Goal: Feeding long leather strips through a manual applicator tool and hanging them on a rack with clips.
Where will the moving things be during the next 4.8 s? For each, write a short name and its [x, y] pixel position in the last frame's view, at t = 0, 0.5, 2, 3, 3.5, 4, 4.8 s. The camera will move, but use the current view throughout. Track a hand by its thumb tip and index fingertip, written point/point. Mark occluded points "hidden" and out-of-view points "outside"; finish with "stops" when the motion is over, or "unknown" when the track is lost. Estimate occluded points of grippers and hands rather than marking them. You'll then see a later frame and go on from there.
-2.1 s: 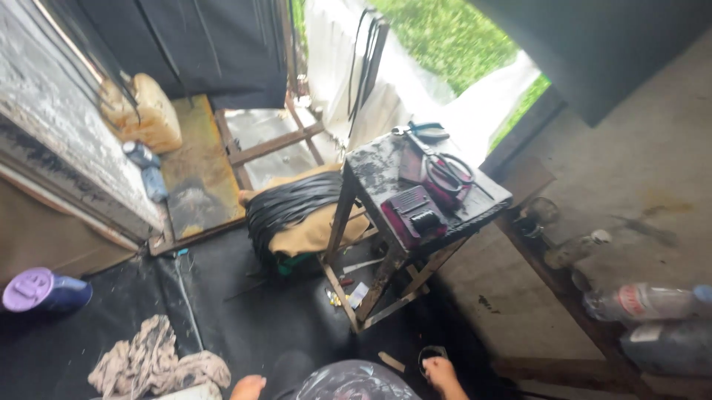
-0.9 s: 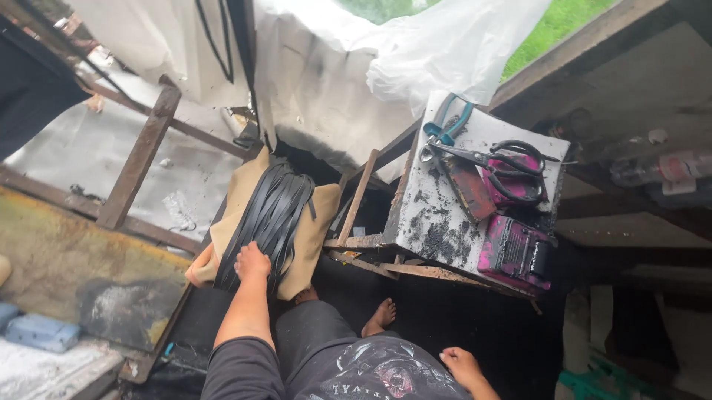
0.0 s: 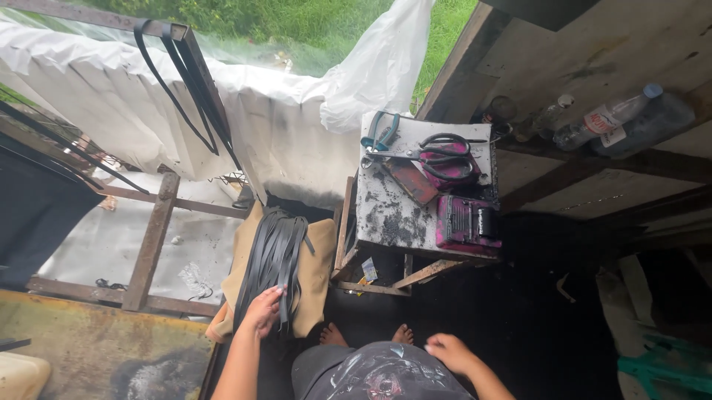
long black leather strip: [291, 267] [320, 269] [410, 253] [375, 277] [381, 297] [434, 353] [505, 301]
left hand: [281, 288]/[286, 285] [322, 273]/[319, 267] [293, 224]/[297, 212] [222, 241]/[219, 226] [250, 271]/[243, 257] [374, 301]/[371, 282] [497, 311]/[504, 296]
right hand: [426, 347]/[426, 343] [341, 308]/[341, 281] unknown

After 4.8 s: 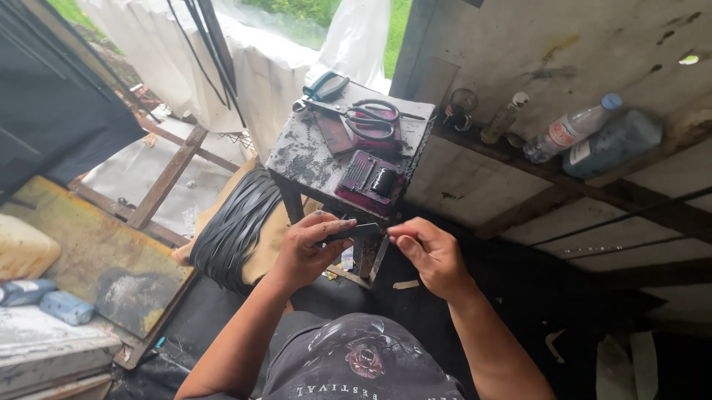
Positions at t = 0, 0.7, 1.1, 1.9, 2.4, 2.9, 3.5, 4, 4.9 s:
long black leather strip: [358, 231] [352, 225] [347, 223] [342, 222] [344, 232] [346, 230] [350, 230] [349, 234] [328, 203]
left hand: [350, 240]/[353, 222] [346, 230]/[347, 237] [343, 223]/[345, 243] [338, 222]/[343, 240] [341, 229]/[342, 242] [341, 226]/[342, 240] [344, 225]/[344, 239] [349, 240]/[350, 244] [283, 193]/[289, 185]
right hand: [397, 237]/[388, 232] [358, 230]/[364, 202] [350, 229]/[352, 219] [352, 226]/[346, 222] [353, 230]/[346, 233] [359, 227]/[353, 234] [361, 228]/[357, 230] [366, 224]/[366, 234] [407, 220]/[410, 228]

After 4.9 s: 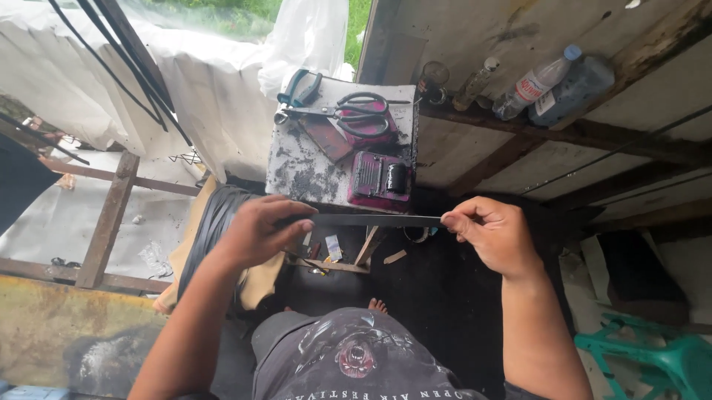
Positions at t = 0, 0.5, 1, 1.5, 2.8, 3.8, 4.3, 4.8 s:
long black leather strip: [362, 220] [376, 147] [406, 139] [401, 146] [334, 155] [382, 174] [408, 176] [419, 178]
left hand: [311, 222]/[313, 211] [343, 146]/[344, 142] [389, 150]/[390, 143] [384, 148]/[386, 144] [280, 142]/[282, 145] [334, 167]/[335, 169] [368, 174]/[371, 175] [394, 175]/[394, 172]
right hand: [446, 216]/[450, 223] [431, 189]/[424, 185] [406, 169]/[414, 164] [401, 172]/[410, 170] [399, 173]/[392, 171] [451, 184]/[441, 184] [484, 190]/[474, 190] [499, 191]/[492, 190]

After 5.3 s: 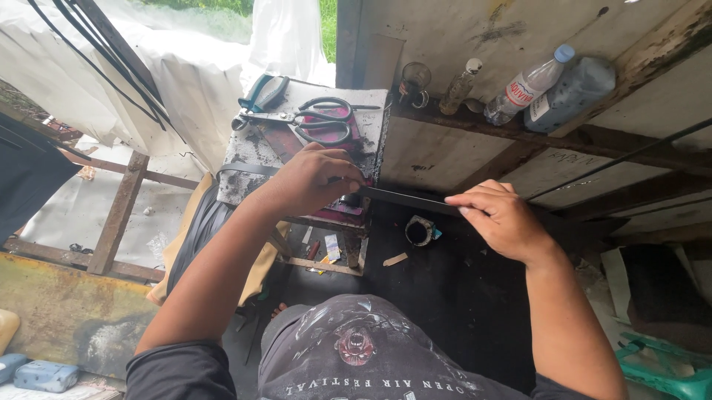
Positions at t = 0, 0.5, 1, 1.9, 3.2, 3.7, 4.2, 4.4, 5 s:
long black leather strip: [389, 197] [377, 194] [323, 177] [334, 184] [383, 192] [329, 180] [313, 179] [315, 180] [348, 185]
left hand: [361, 183]/[363, 181] [361, 186]/[366, 179] [279, 171]/[280, 168] [291, 178]/[291, 180] [365, 183]/[368, 178] [280, 175]/[282, 169] [267, 173]/[270, 170] [270, 175]/[272, 174] [302, 175]/[300, 179]
right hand: [462, 209]/[452, 203] [407, 197]/[396, 192] [397, 189]/[378, 183] [403, 194]/[386, 191] [434, 205]/[421, 197] [402, 192]/[391, 186] [389, 190]/[367, 183] [389, 191]/[368, 185] [421, 195]/[401, 190]

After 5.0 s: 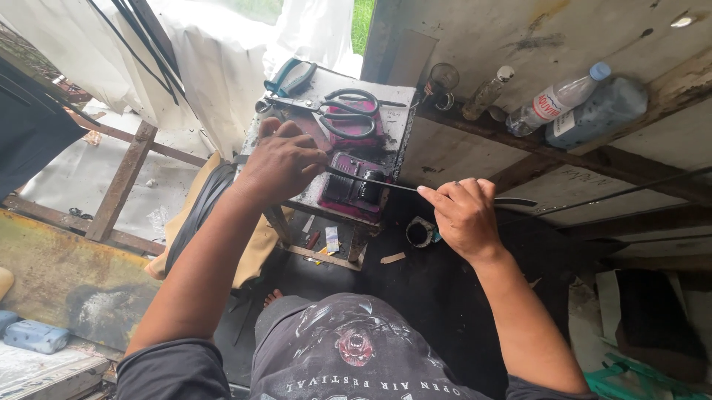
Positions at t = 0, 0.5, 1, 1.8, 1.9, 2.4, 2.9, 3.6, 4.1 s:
long black leather strip: [369, 181] [399, 190] [410, 193] [378, 187] [359, 181] [333, 170] [336, 176] [385, 188] [408, 197]
left hand: [324, 166]/[322, 170] [356, 178]/[356, 179] [378, 177]/[380, 176] [341, 176]/[347, 168] [314, 170]/[316, 163] [288, 158]/[286, 158] [290, 164]/[291, 164] [339, 179]/[341, 182] [370, 186]/[372, 181]
right hand: [441, 199]/[421, 192] [475, 211]/[455, 203] [483, 220]/[473, 212] [428, 197]/[416, 189] [422, 195]/[411, 187] [396, 192]/[380, 183] [397, 196]/[381, 190] [453, 211]/[436, 206] [469, 220]/[460, 213]

